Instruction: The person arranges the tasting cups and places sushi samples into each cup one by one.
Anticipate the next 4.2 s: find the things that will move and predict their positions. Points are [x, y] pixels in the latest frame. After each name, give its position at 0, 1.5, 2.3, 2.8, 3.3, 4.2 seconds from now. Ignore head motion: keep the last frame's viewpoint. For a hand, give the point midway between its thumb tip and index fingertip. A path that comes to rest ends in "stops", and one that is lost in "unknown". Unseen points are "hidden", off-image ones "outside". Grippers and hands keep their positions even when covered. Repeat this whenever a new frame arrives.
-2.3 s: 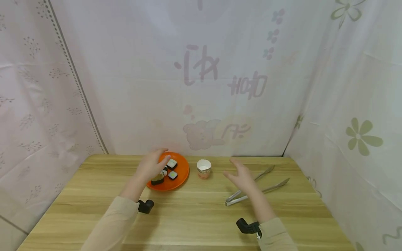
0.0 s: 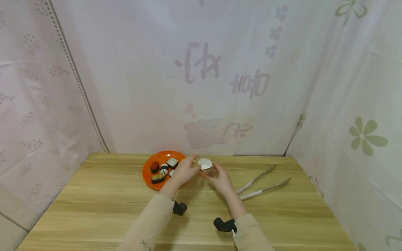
left hand: [207, 159] [209, 162] [211, 164] [211, 164] [211, 164] [213, 170]

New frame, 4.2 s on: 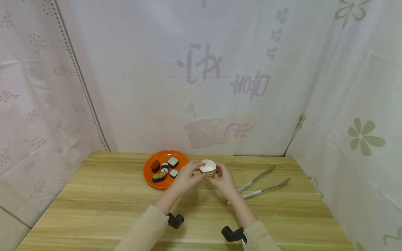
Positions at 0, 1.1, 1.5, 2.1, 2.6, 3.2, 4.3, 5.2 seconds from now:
stack of paper tasting cups: [208, 168] [206, 179] [206, 182] [206, 183] [207, 183] [207, 187] [210, 187] [217, 183]
paper tasting cup: hidden hidden hidden hidden hidden [206, 179] [199, 172] [194, 177]
left hand: [213, 169] [214, 184] [214, 188] [213, 188] [213, 188] [213, 186] [207, 179] [202, 184]
right hand: [215, 171] [213, 182] [213, 183] [213, 184] [212, 184] [213, 184] [216, 188] [224, 184]

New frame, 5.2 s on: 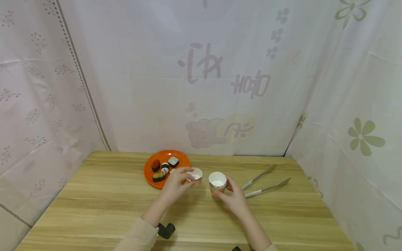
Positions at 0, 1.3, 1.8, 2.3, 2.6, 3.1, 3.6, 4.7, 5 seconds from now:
paper tasting cup: [195, 176] [192, 183] stops
left hand: [202, 183] [201, 189] [201, 190] [201, 190] [202, 188] [204, 184] [206, 181] [216, 184] [218, 186]

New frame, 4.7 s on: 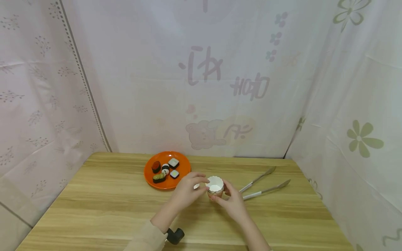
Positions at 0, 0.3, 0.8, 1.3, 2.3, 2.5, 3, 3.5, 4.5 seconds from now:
left hand: [216, 185] [218, 187] [220, 190] [220, 193] [222, 195] [221, 194] [222, 193] [221, 192] [220, 185]

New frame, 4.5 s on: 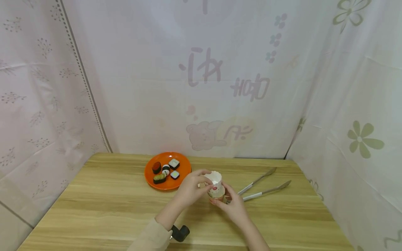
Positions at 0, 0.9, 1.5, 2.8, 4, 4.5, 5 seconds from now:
stack of paper tasting cups: [217, 194] [221, 190] [225, 189] [229, 190] [231, 193] stops
paper tasting cup: [214, 180] [209, 176] [207, 177] [211, 184] [212, 187] stops
left hand: [220, 186] [216, 181] [215, 182] [218, 190] [219, 193] stops
right hand: [223, 191] [228, 190] [232, 189] [236, 190] [238, 192] stops

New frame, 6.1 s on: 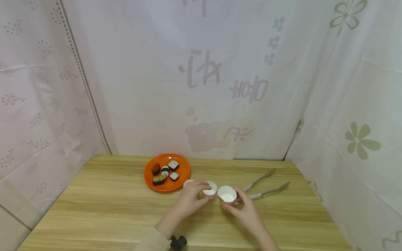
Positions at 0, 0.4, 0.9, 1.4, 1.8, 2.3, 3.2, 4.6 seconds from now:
stack of paper tasting cups: [227, 196] [225, 197] [224, 197] [222, 199] [221, 201] [221, 203] [221, 205] [225, 205]
paper tasting cup: hidden hidden hidden hidden hidden hidden [220, 200] [210, 194]
left hand: [219, 193] [222, 195] [224, 197] [224, 202] [223, 204] [222, 208] [222, 208] [211, 203]
right hand: [233, 195] [232, 197] [232, 198] [230, 200] [229, 202] [228, 204] [229, 204] [231, 205]

